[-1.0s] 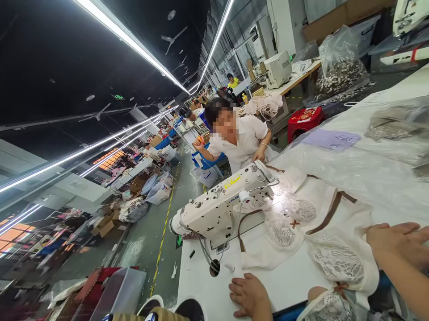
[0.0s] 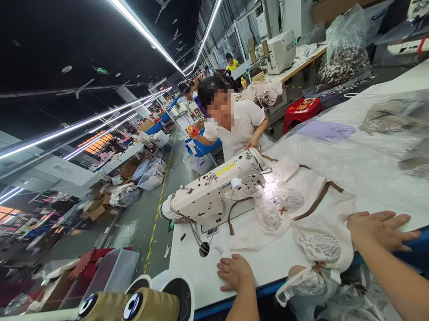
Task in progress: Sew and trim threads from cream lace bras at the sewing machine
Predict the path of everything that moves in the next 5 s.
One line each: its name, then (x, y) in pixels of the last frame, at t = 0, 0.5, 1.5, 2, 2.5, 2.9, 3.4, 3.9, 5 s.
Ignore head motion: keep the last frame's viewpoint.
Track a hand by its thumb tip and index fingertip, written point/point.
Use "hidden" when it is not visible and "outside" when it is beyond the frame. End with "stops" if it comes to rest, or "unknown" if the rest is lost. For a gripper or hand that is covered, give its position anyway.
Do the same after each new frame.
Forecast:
right hand: (361, 209)/(394, 209) (366, 210)/(396, 212) (365, 210)/(390, 210) (365, 209)/(386, 208) (365, 209)/(389, 210) (365, 209)/(390, 211) (365, 210)/(390, 210) (366, 211)/(391, 210) (369, 212)/(400, 212)

